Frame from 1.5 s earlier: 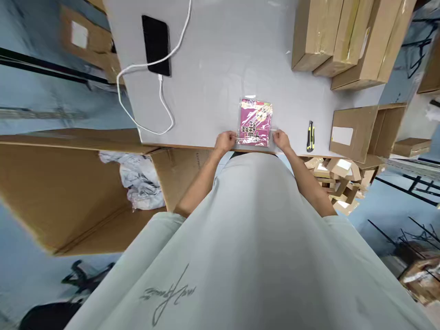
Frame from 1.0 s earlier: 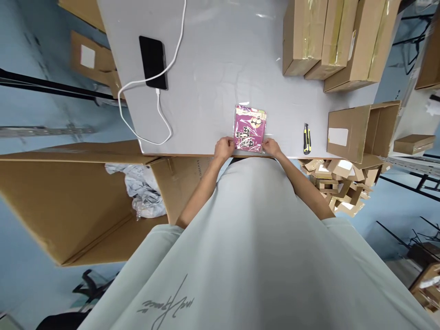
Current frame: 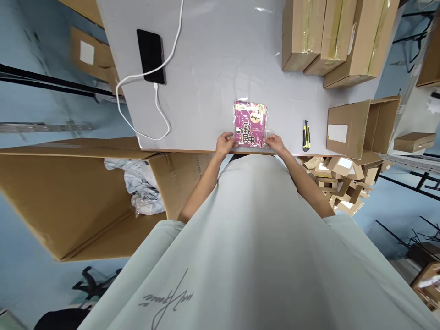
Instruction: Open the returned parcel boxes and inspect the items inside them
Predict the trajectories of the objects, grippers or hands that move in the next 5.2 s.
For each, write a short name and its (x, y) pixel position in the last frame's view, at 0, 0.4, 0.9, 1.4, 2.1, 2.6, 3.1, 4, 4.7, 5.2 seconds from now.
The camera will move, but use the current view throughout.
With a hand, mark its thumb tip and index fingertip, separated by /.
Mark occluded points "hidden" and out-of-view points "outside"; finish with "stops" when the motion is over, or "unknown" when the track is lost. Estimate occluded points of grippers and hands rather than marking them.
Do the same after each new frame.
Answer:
purple paperback book: (250, 125) (249, 124) (251, 126) (251, 128) (250, 127) (250, 127) (251, 127) (250, 99) (251, 99) (254, 101)
clear plastic wrap: (250, 124) (250, 123) (252, 125) (252, 127) (251, 127) (251, 126) (251, 126) (250, 99) stops
left hand: (236, 139)/(234, 135) (232, 131)/(235, 136) (233, 132)/(240, 137) (236, 132)/(240, 137) unknown
right hand: (261, 140)/(266, 140) (252, 139)/(250, 138) (233, 142)/(239, 138) (240, 147)/(238, 144) (243, 147)/(239, 148) (242, 144)/(238, 143) (240, 144)/(238, 144) (259, 127)/(255, 126) (256, 121)/(250, 119) (268, 134)/(257, 128)

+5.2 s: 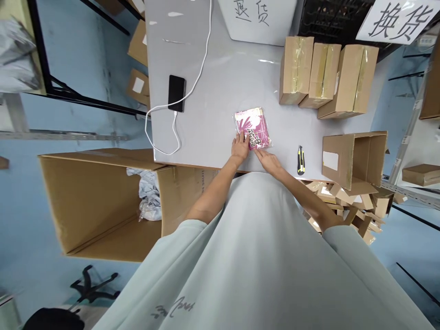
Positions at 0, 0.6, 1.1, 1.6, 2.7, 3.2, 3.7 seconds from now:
purple paperback book: (252, 128) (254, 130) (253, 132) (249, 148) (252, 142) (262, 144) (289, 149)
clear plastic wrap: (252, 127) (254, 130) (255, 135) (250, 145) (201, 138) (177, 108) (355, 164)
left hand: (248, 147)/(249, 134) (251, 150)/(248, 134) (255, 152)/(248, 139) (234, 144)/(232, 142) (178, 139)/(182, 144) (168, 119)/(166, 125) (321, 162)/(316, 158)
right hand: (264, 157)/(255, 151) (268, 153)/(265, 154) (272, 162)/(269, 161) (267, 149)/(265, 151) (262, 142)/(270, 144) (276, 148)/(277, 145) (333, 169)/(322, 160)

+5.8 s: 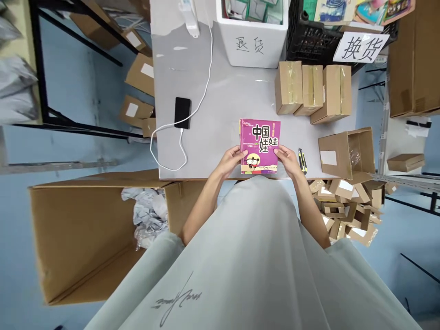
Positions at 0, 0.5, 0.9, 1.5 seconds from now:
right hand: (273, 150)/(270, 147) (277, 150)/(272, 146) (287, 150)/(277, 148) (286, 154)/(276, 147)

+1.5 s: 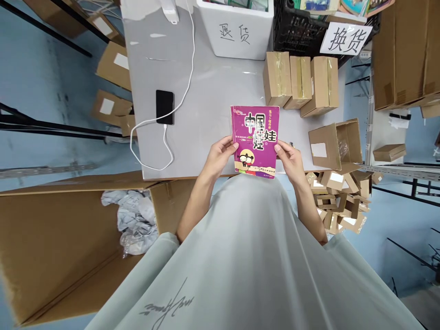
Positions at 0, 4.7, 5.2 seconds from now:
purple paperback book: (255, 140) (245, 158) (246, 161)
right hand: (275, 145)/(265, 139) (269, 158)/(264, 154) (271, 162)/(265, 157)

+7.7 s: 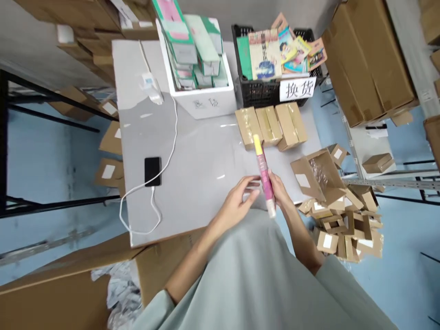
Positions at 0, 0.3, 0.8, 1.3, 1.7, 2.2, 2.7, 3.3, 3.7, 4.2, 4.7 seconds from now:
purple paperback book: (265, 176) (263, 160) (276, 97) (278, 52) stops
clear plastic wrap: (318, 172) (318, 172) (318, 172) (318, 172) (318, 172) (315, 173) (310, 184) (354, 217) (382, 238) (424, 240) hidden
open cardboard box with white label: (318, 176) (318, 176) (318, 176) (318, 176) (318, 176) (314, 176) (302, 179) (319, 216) (348, 222) (380, 206) (380, 206)
left hand: (258, 190)/(263, 180) (267, 163)/(262, 159) (275, 88)/(268, 90) (267, 94)/(262, 98) (281, 155)/(276, 155) (309, 161)/(304, 158) (298, 186)/(294, 182) (319, 211)/(319, 199) (367, 227)/(361, 222) (399, 228)/(394, 218) (327, 204)/(318, 198)
right hand: (268, 169)/(261, 181) (280, 152)/(273, 157) (297, 103)/(292, 96) (290, 98)/(291, 99) (322, 171)/(313, 169) (332, 198)/(324, 193) (320, 201)/(319, 196) (354, 253)/(347, 244) (387, 265)/(376, 258) (416, 265)/(405, 259) (367, 219)/(356, 214)

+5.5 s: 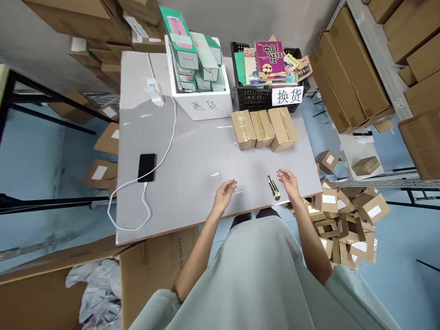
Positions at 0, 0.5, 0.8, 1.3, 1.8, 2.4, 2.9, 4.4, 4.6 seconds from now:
taped cardboard parcel box: (283, 128) (283, 128) (280, 127) (285, 144) (268, 168) (217, 166) (235, 143) (227, 170) (222, 174)
left hand: (236, 184)/(236, 181) (260, 159)/(258, 155) (285, 144)/(281, 140) (282, 163)/(280, 161) (256, 173)/(258, 173) (219, 178)/(209, 165) (234, 156)/(230, 145) (221, 190)/(207, 173) (211, 190)/(202, 176)
right hand: (280, 172)/(278, 171) (276, 146)/(294, 137) (275, 145)/(292, 136) (278, 162)/(295, 154) (270, 190)/(278, 169) (220, 188)/(233, 171) (241, 156)/(250, 149) (247, 172)/(249, 165) (242, 180)/(246, 175)

